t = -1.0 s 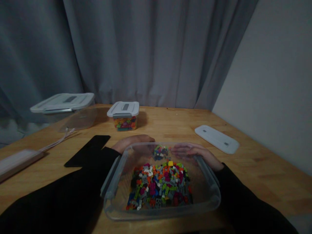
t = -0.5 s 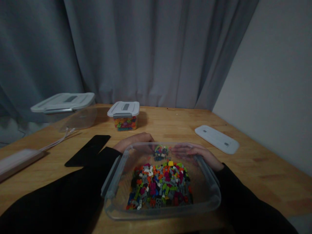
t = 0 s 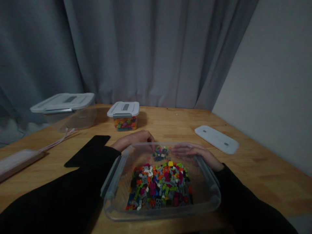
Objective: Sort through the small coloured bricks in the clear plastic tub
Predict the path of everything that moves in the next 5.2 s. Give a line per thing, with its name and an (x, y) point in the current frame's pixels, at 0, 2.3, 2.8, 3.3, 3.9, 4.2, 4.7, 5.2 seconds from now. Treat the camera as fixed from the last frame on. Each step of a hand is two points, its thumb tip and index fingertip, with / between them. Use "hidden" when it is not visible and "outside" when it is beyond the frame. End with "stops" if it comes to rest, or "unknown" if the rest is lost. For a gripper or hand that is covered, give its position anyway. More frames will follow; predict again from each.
left hand: (152, 151)/(153, 150) (157, 156)/(154, 159) (154, 120)/(143, 131) (165, 161)/(161, 167) (165, 165)/(167, 175) (164, 138)/(159, 142) (161, 151)/(160, 142) (165, 153)/(161, 150)
right hand: (187, 154)/(176, 148) (186, 154)/(176, 148) (186, 154)/(176, 148) (186, 154)/(176, 148) (191, 158)/(177, 148) stops

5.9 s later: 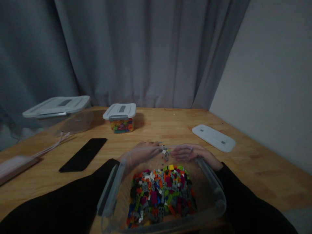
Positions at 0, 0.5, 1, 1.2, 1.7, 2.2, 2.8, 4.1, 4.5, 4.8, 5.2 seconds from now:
left hand: (159, 151)/(160, 151) (153, 126)/(148, 132) (172, 165)/(173, 170) (173, 164)/(166, 175) (161, 167)/(158, 177) (161, 137)/(161, 145) unknown

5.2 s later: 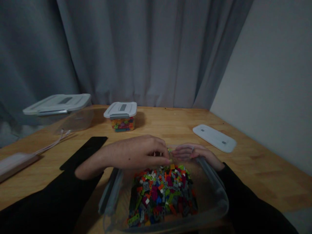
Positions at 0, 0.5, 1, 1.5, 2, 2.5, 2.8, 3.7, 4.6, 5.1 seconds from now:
small bunch of loose coloured bricks: (165, 151) (165, 151) (165, 151) (165, 151) (167, 152) hidden hidden hidden (161, 153) (159, 153)
left hand: (171, 164)/(169, 170) (171, 169)/(160, 171) (164, 134)/(161, 135) (160, 168)/(162, 145) (171, 158)/(172, 144) (174, 155)/(181, 152) (173, 154)/(178, 150) (167, 150)/(167, 155) (161, 160)/(153, 158) (130, 139)/(124, 143)

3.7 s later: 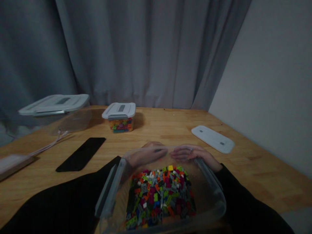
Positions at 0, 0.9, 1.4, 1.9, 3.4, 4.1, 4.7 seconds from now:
left hand: (165, 151)/(166, 156) (160, 161)/(151, 159) (129, 140)/(122, 144) (102, 145)/(103, 146) unknown

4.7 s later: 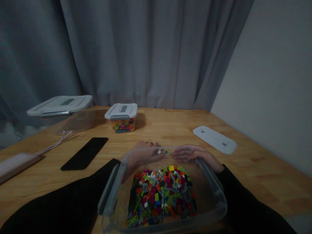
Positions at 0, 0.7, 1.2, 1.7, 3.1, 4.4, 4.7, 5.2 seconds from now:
clear plastic tub of coloured bricks: (162, 189) (163, 189) (162, 189) (163, 189) (162, 190) (164, 202) (169, 206) (170, 207)
right hand: (189, 159)/(177, 151) (190, 159)/(177, 151) (189, 158)/(177, 151) (189, 158)/(177, 151) (188, 157)/(177, 151) (192, 167)/(178, 158) (198, 173)/(182, 163) (197, 171)/(182, 163)

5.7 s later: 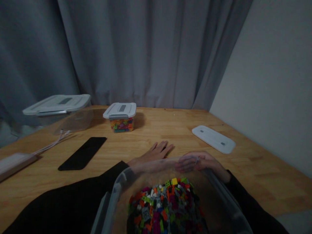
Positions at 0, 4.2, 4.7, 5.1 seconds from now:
clear plastic tub of coloured bricks: (168, 205) (160, 189) stops
right hand: (194, 169)/(181, 162) (186, 148)/(181, 145) stops

